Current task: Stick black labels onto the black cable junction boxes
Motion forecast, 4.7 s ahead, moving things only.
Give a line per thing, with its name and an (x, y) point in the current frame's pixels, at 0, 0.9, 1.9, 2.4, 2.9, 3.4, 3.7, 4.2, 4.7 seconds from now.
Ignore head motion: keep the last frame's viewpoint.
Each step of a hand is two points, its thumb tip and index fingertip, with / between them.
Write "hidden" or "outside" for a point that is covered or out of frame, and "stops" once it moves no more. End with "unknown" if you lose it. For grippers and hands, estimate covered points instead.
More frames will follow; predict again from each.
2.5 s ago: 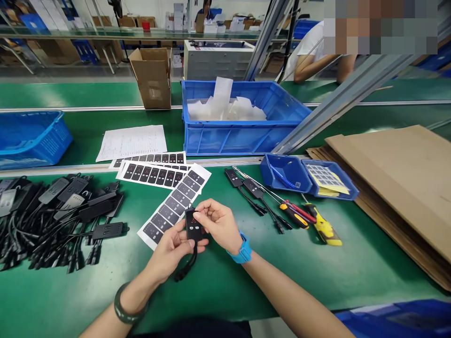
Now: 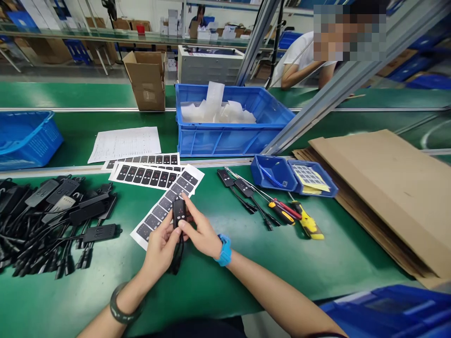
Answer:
black cable junction box: (179, 213) (228, 186) stops
black cable junction box: (87, 212) (87, 212) (85, 167) (185, 223) (188, 225) (187, 224) (189, 225) stops
black label: (179, 212) (228, 186) stops
black label: (190, 178) (194, 183) (197, 193) (192, 214) (188, 223) (193, 216) (190, 224) stops
left hand: (182, 228)/(177, 207) (176, 226)/(182, 213) (96, 184)/(96, 172) (192, 231)/(188, 217) (192, 238)/(192, 220) (191, 236)/(190, 221) (192, 238)/(192, 221) (191, 236)/(193, 222) (193, 238)/(196, 224)
right hand: (178, 221)/(179, 194) (190, 173)/(192, 173) (209, 187)/(209, 189) (195, 203)/(198, 207) (190, 210)/(193, 212) (200, 205)/(202, 209) (192, 210)/(195, 215) stops

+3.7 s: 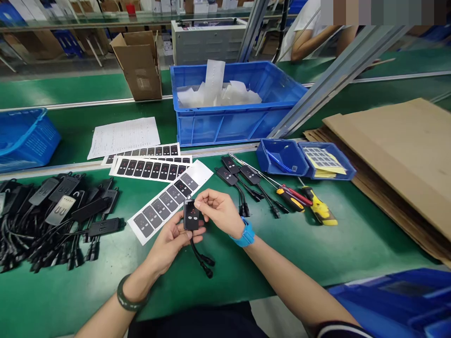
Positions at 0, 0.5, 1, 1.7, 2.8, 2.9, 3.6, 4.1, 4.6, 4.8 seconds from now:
black cable junction box: (191, 217) (192, 218) (194, 218) (184, 215) (228, 179) stops
black cable junction box: (105, 226) (105, 226) (105, 226) (105, 226) (105, 226) (105, 226) (75, 219) (177, 211) (186, 220) (186, 219)
black label: (192, 216) (193, 218) (194, 218) (184, 214) (228, 179) stops
black label: (189, 181) (189, 181) (189, 181) (189, 181) (192, 191) (192, 184) (197, 190) (194, 210) (185, 220) (185, 220)
left hand: (195, 229)/(195, 213) (194, 227)/(196, 213) (196, 229)/(199, 215) (184, 216)/(182, 209) (178, 234)/(177, 214) (180, 233)/(179, 213) (87, 224)/(70, 214) (187, 220)/(184, 206) (190, 233)/(190, 210) (189, 230)/(191, 210)
right hand: (194, 202)/(197, 206) (193, 204)/(196, 206) (194, 206)/(196, 204) (189, 217)/(178, 198) (190, 180)/(190, 180) (197, 173)/(197, 173) (206, 181)/(209, 182) (195, 193)/(199, 196) (186, 205)/(189, 206) (185, 206)/(189, 206)

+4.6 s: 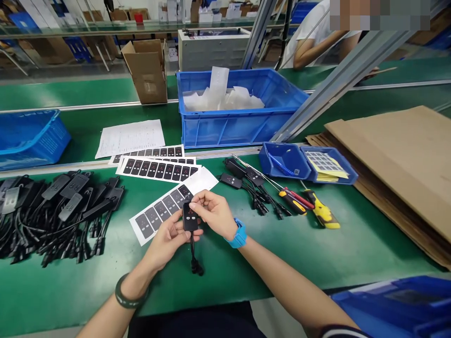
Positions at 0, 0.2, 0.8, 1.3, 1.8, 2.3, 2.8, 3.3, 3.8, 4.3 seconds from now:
black cable junction box: (190, 217) (190, 217) (191, 217) (184, 214) (183, 215) (242, 170) stops
black label: (190, 217) (190, 216) (191, 217) (184, 213) (183, 214) (242, 170) stops
black label: (178, 198) (178, 198) (178, 198) (178, 198) (178, 198) (178, 198) (178, 198) (181, 207) (162, 196) hidden
black label: (170, 204) (170, 204) (170, 204) (170, 204) (170, 204) (170, 204) (170, 204) (175, 218) (161, 207) hidden
white sheet of black labels: (171, 204) (171, 204) (171, 204) (171, 204) (171, 204) (170, 205) (172, 207) (174, 220) (160, 209) (152, 207)
left hand: (194, 231)/(193, 210) (193, 228)/(194, 210) (195, 228)/(195, 209) (183, 219)/(186, 209) (181, 214)/(180, 205) (173, 236)/(173, 219) (173, 208)/(170, 192) (180, 209)/(177, 198) (163, 196)/(155, 178) (174, 201)/(173, 192)
right hand: (190, 203)/(193, 205) (189, 204)/(193, 205) (190, 205)/(194, 207) (182, 223)/(183, 195) (182, 219)/(177, 194) (204, 185)/(194, 178) (182, 203)/(179, 182) (193, 201)/(187, 192) (190, 198)/(193, 194) (192, 203)/(192, 199)

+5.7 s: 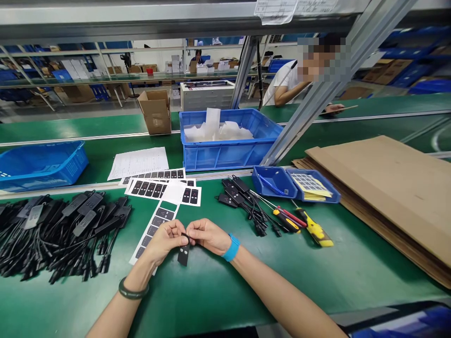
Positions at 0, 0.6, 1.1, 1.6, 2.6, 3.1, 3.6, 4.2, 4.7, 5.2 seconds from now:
black cable junction box: (106, 225) (106, 225) (106, 225) (106, 225) (106, 225) (106, 225) (101, 227) (184, 228) (190, 231) (191, 232)
black label: (183, 253) (182, 254) (181, 254) (180, 241) (167, 213) (169, 215) (192, 209) (198, 222) (190, 231) (191, 232)
small white label backing paper: hidden hidden hidden (187, 230) (199, 140) hidden hidden hidden hidden hidden
left hand: (191, 240)/(183, 235) (191, 243)/(183, 236) (190, 242)/(183, 236) (184, 228)/(179, 224) (168, 212)/(165, 202) (174, 217)/(173, 204) (102, 223)/(104, 223) (191, 234)/(184, 223) (192, 243)/(188, 224) (192, 243)/(188, 226)
right hand: (189, 233)/(188, 236) (188, 237)/(188, 238) (187, 238)/(186, 239) (184, 228)/(189, 233) (197, 146)/(198, 153) (179, 207)/(179, 210) (203, 202)/(203, 205) (199, 207)/(203, 212) (191, 218)/(195, 220) (191, 221)/(193, 223)

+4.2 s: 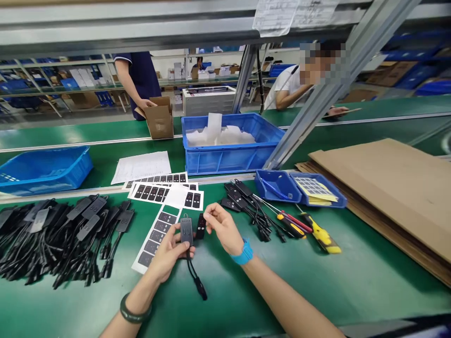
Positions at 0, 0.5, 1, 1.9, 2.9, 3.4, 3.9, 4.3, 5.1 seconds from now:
black cable junction box: (187, 233) (192, 236) (193, 237) (187, 233) (235, 190) (225, 201) stops
black cable junction box: (125, 221) (125, 221) (125, 221) (125, 221) (125, 221) (125, 221) (123, 215) (128, 217) (185, 236)
black label: (201, 226) (193, 236) (193, 237) (187, 233) (213, 210) (225, 201) stops
black label: (167, 218) (167, 218) (167, 218) (167, 218) (167, 218) (178, 222) (189, 206) (196, 216) (197, 226)
white sheet of black labels: (161, 227) (161, 227) (161, 227) (161, 227) (162, 228) (172, 230) stops
left hand: (193, 239)/(187, 227) (195, 248)/(190, 229) (195, 248)/(191, 231) (185, 236)/(184, 230) (167, 250)/(175, 237) (168, 254)/(180, 244) (128, 224)/(124, 212) (131, 222)/(124, 216) (190, 247)/(188, 233)
right hand: (202, 211)/(206, 216) (194, 222)/(197, 225) (193, 225)/(196, 227) (184, 244)/(186, 217) (220, 203)/(215, 189) (176, 217)/(174, 216) (200, 203)/(202, 205) (201, 211)/(201, 215) (201, 211)/(203, 218)

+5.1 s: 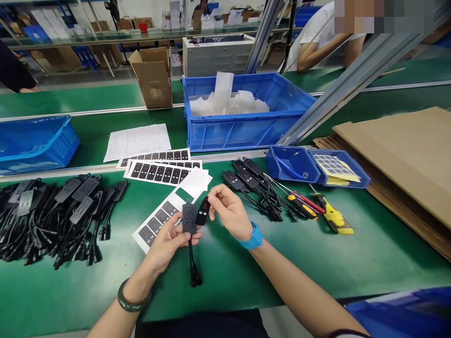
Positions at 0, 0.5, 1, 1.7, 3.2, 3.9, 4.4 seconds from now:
black cable junction box: (189, 219) (194, 223) (195, 222) (195, 223) (241, 174) (234, 180) (234, 180)
black label: (203, 211) (195, 222) (195, 222) (195, 223) hidden (234, 180) (234, 180)
black label: (170, 208) (170, 208) (170, 208) (170, 208) (171, 209) (180, 212) (194, 203)
white sheet of black labels: (171, 209) (171, 209) (171, 209) (171, 209) (172, 209) (182, 214) (180, 209)
left hand: (195, 231)/(191, 214) (197, 237)/(194, 212) (197, 237)/(194, 213) (197, 235)/(195, 214) (162, 227)/(154, 203) (166, 229)/(161, 213) (131, 198)/(129, 189)
right hand: (208, 195)/(210, 200) (194, 207)/(198, 212) (194, 208)/(198, 211) (196, 211)/(198, 208) (223, 183)/(220, 165) (180, 200)/(181, 203) (204, 197)/(205, 200)

